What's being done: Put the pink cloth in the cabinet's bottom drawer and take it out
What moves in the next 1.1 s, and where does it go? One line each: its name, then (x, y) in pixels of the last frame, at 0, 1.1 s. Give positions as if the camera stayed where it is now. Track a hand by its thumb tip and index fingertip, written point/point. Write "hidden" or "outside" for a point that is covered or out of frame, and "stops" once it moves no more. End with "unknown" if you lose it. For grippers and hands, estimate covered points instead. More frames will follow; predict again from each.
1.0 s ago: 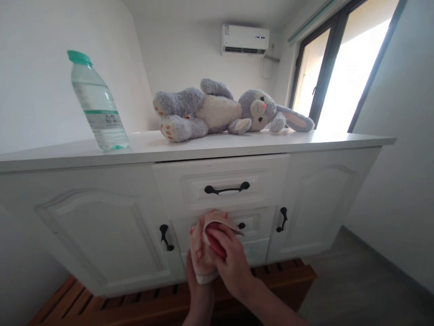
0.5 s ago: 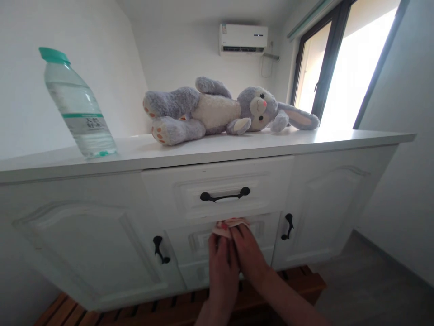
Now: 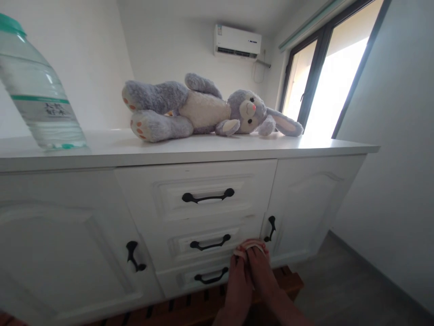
pink cloth: (248, 247) (222, 232)
left hand: (242, 266)/(247, 252) (219, 248)/(223, 232)
right hand: (247, 255)/(239, 248) (222, 242)/(214, 228)

